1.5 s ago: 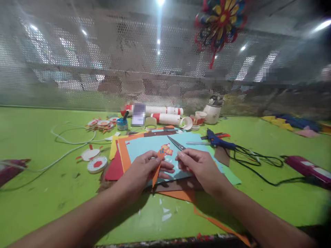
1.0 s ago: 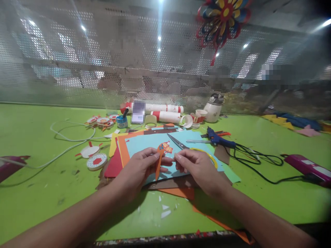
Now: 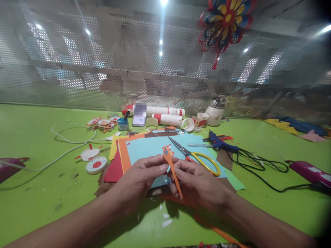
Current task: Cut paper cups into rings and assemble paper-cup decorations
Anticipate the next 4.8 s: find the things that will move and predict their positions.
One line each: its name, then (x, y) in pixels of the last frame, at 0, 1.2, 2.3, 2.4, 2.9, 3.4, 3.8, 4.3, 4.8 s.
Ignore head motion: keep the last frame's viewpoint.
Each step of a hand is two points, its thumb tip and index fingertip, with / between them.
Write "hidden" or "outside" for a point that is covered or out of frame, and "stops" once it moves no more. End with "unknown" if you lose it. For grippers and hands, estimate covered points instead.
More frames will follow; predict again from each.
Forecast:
orange paper cutout strip: (173, 171) (180, 174) (174, 161) (179, 155) (170, 167) (170, 175) (176, 183) (176, 183) (173, 183)
left hand: (171, 168)/(180, 162) (179, 177)/(179, 173) (159, 157)/(160, 162) (151, 149)/(151, 154) (161, 171)/(168, 171) (169, 183)/(172, 181) (174, 191)/(178, 188) (173, 191)/(179, 187) (171, 193)/(177, 190)
right hand: (175, 172)/(173, 179) (168, 171)/(172, 178) (171, 168)/(179, 182) (176, 162)/(183, 173) (168, 172)/(179, 187) (169, 182)/(179, 196) (184, 173)/(194, 186) (183, 171)/(191, 184) (181, 169)/(172, 170)

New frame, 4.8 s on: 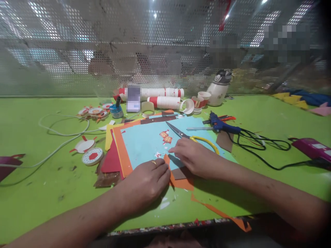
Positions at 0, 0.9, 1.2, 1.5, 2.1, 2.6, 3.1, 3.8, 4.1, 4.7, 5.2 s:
orange paper cutout strip: (170, 170) (167, 166) (167, 165) (168, 163) (171, 161) stops
black marker with blue-painted tip: (118, 103) (118, 103) (118, 103) (118, 103) (119, 95) (114, 95) (115, 97) (119, 99) (118, 97) (121, 100) (122, 101)
left hand: (167, 180)/(173, 176) (166, 186)/(172, 182) (168, 188)/(168, 185) (169, 184)/(164, 187) (170, 174)/(166, 177) stops
right hand: (178, 156)/(169, 157) (185, 147)/(168, 141) (173, 130)/(176, 134) (135, 110)/(134, 104) (113, 91)/(116, 91) (114, 92)/(113, 93) (117, 100)/(113, 100) (117, 104)/(117, 105) (120, 97)/(116, 97) (124, 98)/(121, 99) (125, 101)/(121, 103)

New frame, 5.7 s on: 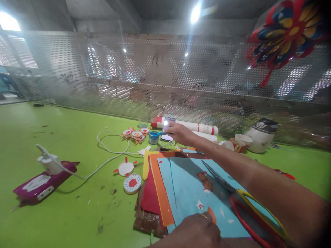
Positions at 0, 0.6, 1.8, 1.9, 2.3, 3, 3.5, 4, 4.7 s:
orange paper cutout strip: (213, 216) (212, 215) (213, 216) (213, 215) (213, 215) (213, 215) (214, 219) (218, 225) (219, 225)
black marker with blue-painted tip: (165, 132) (168, 133) (180, 132) (176, 130) (166, 131) (174, 134) (214, 155) (265, 184) (256, 194)
left hand: (218, 242)/outside (216, 243)/(207, 242) (217, 241)/(208, 246) (216, 240)/(208, 242) (217, 242)/(209, 244) (219, 247)/outside outside outside outside
right hand: (168, 134)/(164, 134) (169, 135)/(166, 133) (184, 130)/(188, 134) (178, 127)/(183, 132) (168, 128)/(170, 134) (173, 130)/(179, 136) (229, 153)/(223, 150) (279, 187)/(277, 182) (265, 188)/(267, 190)

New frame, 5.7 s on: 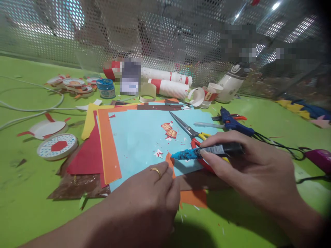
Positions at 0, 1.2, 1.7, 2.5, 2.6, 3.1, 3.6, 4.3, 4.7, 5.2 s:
black marker with blue-painted tip: (207, 152) (201, 155) (213, 157) (204, 161) (204, 160) (201, 161) (198, 159) hidden hidden hidden
left hand: (178, 210)/(179, 187) (174, 207)/(179, 190) (177, 212)/(178, 189) (174, 200)/(179, 188) (174, 200)/(178, 188) (174, 199)/(180, 186) (176, 203)/(178, 187) (168, 200)/(180, 187) (171, 198)/(178, 185) (171, 203)/(172, 196)
right hand: (204, 152)/(204, 149) (201, 155)/(198, 152) (211, 155)/(209, 150) (202, 157)/(200, 156) (201, 158)/(200, 156) (198, 157)/(197, 157) (197, 157)/(196, 157) (247, 143)/(244, 141) (223, 150)/(224, 151) (207, 83)/(203, 77)

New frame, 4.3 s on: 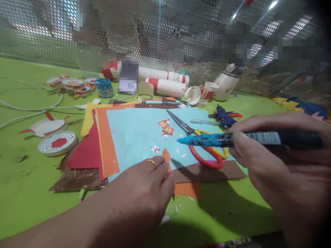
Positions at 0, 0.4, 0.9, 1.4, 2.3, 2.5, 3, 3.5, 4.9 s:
orange paper cutout strip: (168, 163) (168, 164) (167, 159) (166, 156) (170, 163) (176, 158) (181, 146) (186, 144) (170, 148)
black marker with blue-painted tip: (243, 140) (213, 145) (202, 78) (101, 69) (103, 75) stops
left hand: (164, 191)/(175, 179) (166, 188)/(174, 177) (166, 194)/(168, 188) (170, 186)/(162, 189) (166, 186)/(170, 183) (161, 171)/(179, 160) (158, 161)/(187, 150) (165, 172)/(196, 162) (177, 151)/(173, 171)
right hand: (233, 133)/(231, 132) (212, 141)/(213, 142) (191, 77)/(188, 72) (92, 59)/(99, 61) (181, 123)/(178, 130) (192, 119)/(194, 136) (198, 158)/(182, 170) (191, 149)/(186, 166) (168, 166)/(171, 159)

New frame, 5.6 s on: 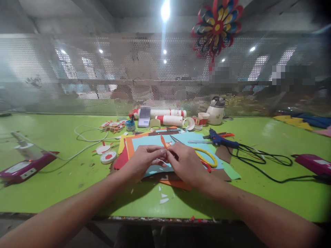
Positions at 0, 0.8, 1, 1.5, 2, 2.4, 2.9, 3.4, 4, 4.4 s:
orange paper cutout strip: (165, 146) (163, 150) (163, 150) (159, 150) (156, 138) (163, 129) (161, 130) (145, 120) (162, 137) (174, 131)
left hand: (169, 152)/(170, 157) (164, 150)/(162, 155) (163, 150)/(160, 157) (161, 147)/(159, 152) (159, 136)/(159, 142) (166, 129)/(164, 134) (161, 128)/(160, 130) (148, 119)/(148, 121) (164, 132)/(162, 136) (172, 146)/(175, 142)
right hand: (168, 152)/(168, 158) (161, 157)/(167, 166) (161, 157)/(167, 165) (162, 167)/(164, 168) (157, 173)/(152, 172) (155, 198)/(154, 196) (157, 206)/(147, 203) (189, 128)/(187, 132) (185, 133)/(185, 137) (154, 135)/(153, 139)

